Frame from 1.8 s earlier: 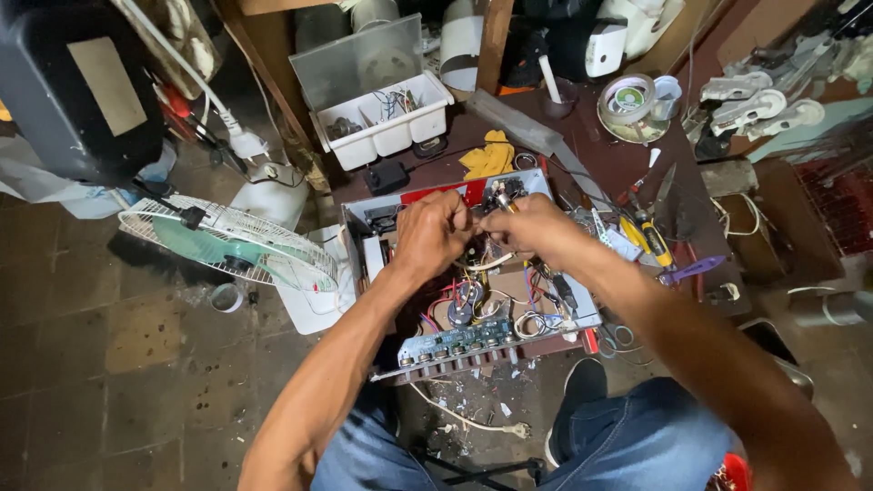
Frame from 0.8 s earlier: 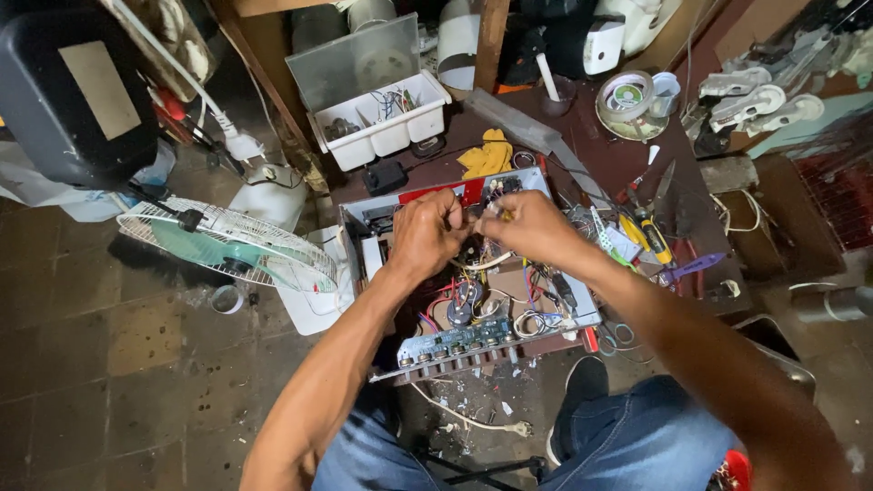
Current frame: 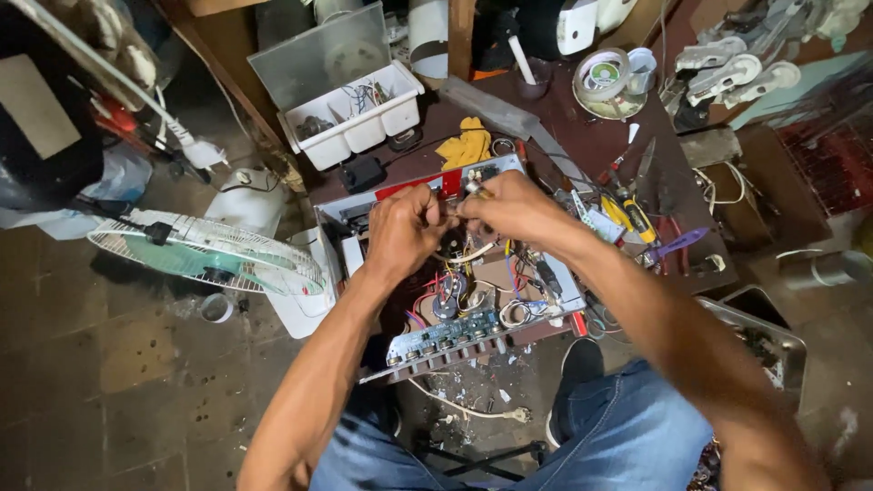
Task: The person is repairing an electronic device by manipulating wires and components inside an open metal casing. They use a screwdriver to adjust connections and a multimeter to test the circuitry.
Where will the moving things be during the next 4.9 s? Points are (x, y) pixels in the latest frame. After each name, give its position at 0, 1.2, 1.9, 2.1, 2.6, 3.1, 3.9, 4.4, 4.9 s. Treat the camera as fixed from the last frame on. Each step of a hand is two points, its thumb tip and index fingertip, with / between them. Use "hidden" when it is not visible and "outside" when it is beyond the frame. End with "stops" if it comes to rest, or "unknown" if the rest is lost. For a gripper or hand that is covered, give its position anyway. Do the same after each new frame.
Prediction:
yellow lighter: (482, 192) (604, 229) (592, 237) (589, 237) (601, 240) (572, 233) (557, 227) (535, 202) (533, 201)
left hand: (447, 226)/(432, 224) (379, 183)/(366, 183) (341, 176)/(332, 184) stops
right hand: (463, 215)/(468, 224) (576, 222)/(574, 219) (558, 235)/(560, 223) (552, 248)/(560, 218) (561, 237)/(571, 236) (549, 222)/(542, 209) (539, 227)/(527, 215) (538, 209)/(521, 186) (508, 212)/(518, 202)

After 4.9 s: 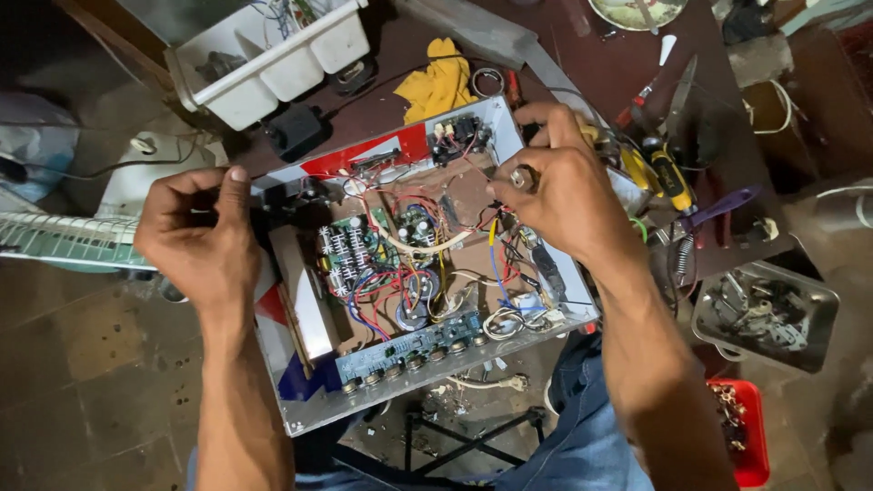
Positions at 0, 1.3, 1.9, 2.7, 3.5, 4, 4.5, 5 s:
yellow lighter: (524, 179) (538, 168) (541, 163) (543, 164) (560, 224) (540, 232) (550, 226) (629, 174)
blue wire with yellow sleeve: (492, 237) (492, 237) (492, 237) (469, 263) (439, 266) (441, 264) (434, 269) (436, 262)
left hand: (232, 166)/(221, 181) (234, 166)/(222, 179) (438, 306)/(439, 273) (491, 330)/(497, 318) (475, 305)/(451, 312) (473, 306)/(453, 311) (471, 307)/(450, 310) (475, 309)/(456, 287)
right hand: (489, 195)/(503, 179) (500, 171)/(503, 170) (501, 165)/(500, 167) (509, 162)/(500, 163) (520, 226)/(516, 187) (531, 228)/(526, 199) (521, 208)/(533, 202) (618, 183)/(623, 147)

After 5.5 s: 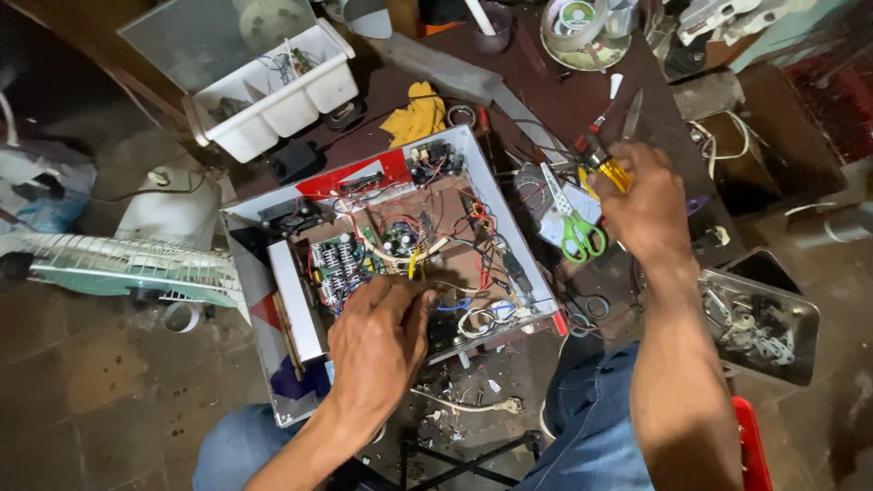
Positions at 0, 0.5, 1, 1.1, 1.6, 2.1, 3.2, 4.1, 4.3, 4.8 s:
yellow lighter: (612, 172) (596, 167) (610, 169) (592, 186) (426, 270) (464, 206) (473, 257) (635, 180) (644, 180) (621, 164)
blue wire with yellow sleeve: (412, 267) (405, 266) (423, 269) (423, 269) (418, 246) (412, 221) (437, 273) (413, 272) (407, 273) (392, 262)
left hand: (425, 299)/(418, 295) (412, 288)/(395, 284) (364, 228)/(370, 219) (367, 214)/(368, 203) (332, 205)/(332, 197) (433, 286)/(422, 274) (431, 244)/(431, 241) (411, 252)/(396, 234) (398, 259)/(388, 238) (383, 242)/(371, 227)
right hand: (595, 179)/(612, 152) (585, 174)/(598, 155) (581, 172)/(590, 149) (557, 182)/(565, 171) (419, 299)/(412, 268) (422, 232)/(422, 208) (448, 294)/(436, 277) (632, 195)/(636, 169) (628, 183)/(637, 170) (622, 217)/(632, 203)

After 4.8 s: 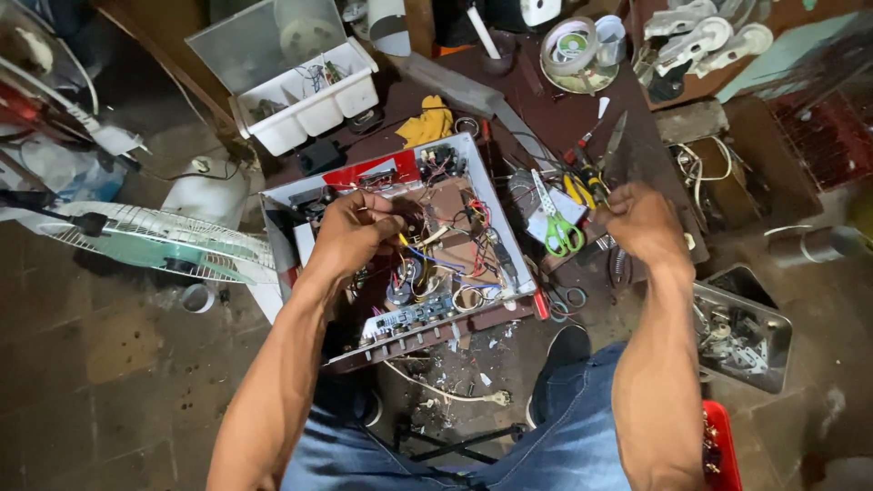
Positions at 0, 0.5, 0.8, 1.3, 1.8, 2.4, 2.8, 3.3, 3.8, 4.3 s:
yellow lighter: (601, 173) (573, 153) (554, 139) (517, 122) (511, 118) (509, 118) (494, 119) hidden hidden hidden
right hand: (600, 218)/(610, 207) (604, 195)/(611, 187) (483, 178)/(488, 174) (461, 179)/(464, 176) (468, 180)/(467, 176) (460, 181)/(461, 181) (462, 188)/(470, 180) (468, 192)/(465, 193) (461, 172)/(460, 171) (454, 170)/(442, 165)

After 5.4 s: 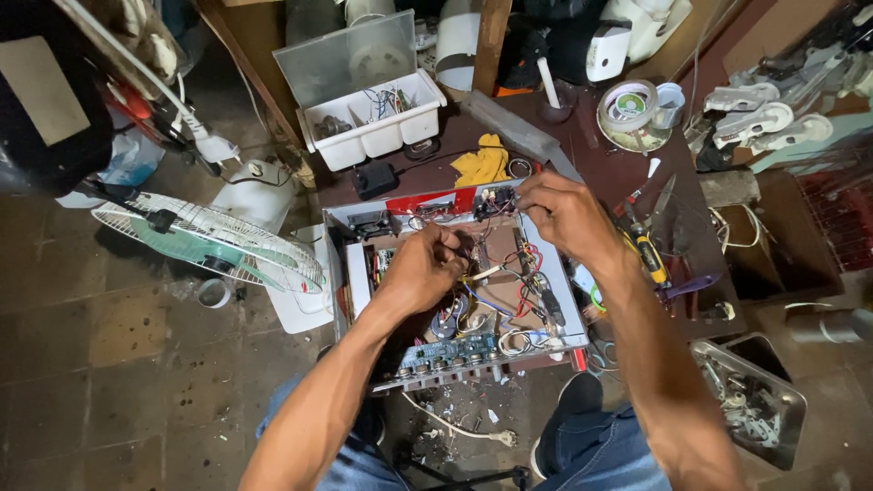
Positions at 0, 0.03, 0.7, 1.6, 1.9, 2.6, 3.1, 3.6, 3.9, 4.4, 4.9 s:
yellow lighter: hidden hidden (579, 170) (566, 176) (569, 176) (583, 181) (588, 185) hidden hidden hidden hidden
yellow and black cutting pliers: (648, 254) (648, 254) (648, 254) (648, 254) (648, 254) (648, 254) (648, 254) (647, 243) (647, 236) (660, 237) (651, 176)
blue wire with yellow sleeve: (465, 282) (465, 282) (465, 284) (467, 287) (467, 286) (469, 284) (477, 292) (498, 284) (492, 284) (485, 278) hidden
left hand: (462, 270)/(459, 253) (462, 270)/(459, 253) (461, 271)/(457, 254) (463, 273)/(460, 255) (463, 273)/(461, 256) (470, 274)/(463, 260) (477, 283)/(474, 260) (491, 281)/(483, 259) (489, 272)/(479, 256) (462, 255)/(462, 244) (537, 265)/(521, 227)
right hand: (528, 203)/(520, 212) (529, 203)/(520, 211) (528, 200)/(523, 201) (524, 212)/(524, 214) (527, 212)/(524, 212) (524, 227)/(526, 215) (526, 231)/(530, 226) (612, 216)/(609, 201) (628, 244)/(649, 236) (658, 212)/(658, 221) (637, 189)/(635, 173)

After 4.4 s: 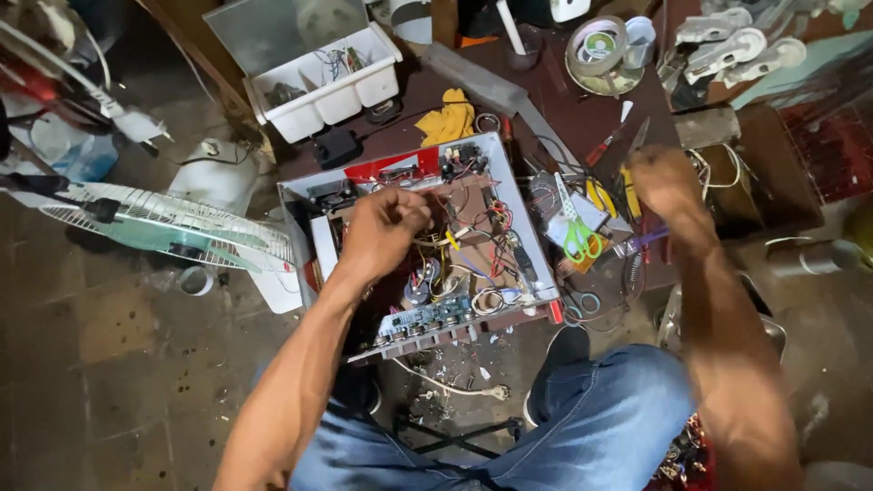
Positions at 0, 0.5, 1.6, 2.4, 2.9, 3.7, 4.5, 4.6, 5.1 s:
yellow and black cutting pliers: (633, 184) (610, 119) (482, 144) (484, 146) (484, 149) (479, 146) (483, 153) (490, 146) (609, 193)
left hand: (426, 218)/(426, 208) (501, 223)/(484, 185) (483, 193)/(486, 178) (488, 193)/(484, 179) (484, 196)/(482, 180) (473, 198)/(479, 178) (476, 209)/(481, 195) (480, 215)/(484, 202) (467, 178)/(435, 164)
right hand: (628, 158)/(631, 167) (598, 134)/(597, 117) (511, 155)/(520, 146) (516, 166)/(534, 156) (506, 171)/(528, 162) (489, 170)/(510, 154) (506, 177)/(525, 169) (501, 177)/(521, 167) (594, 214)/(605, 209)

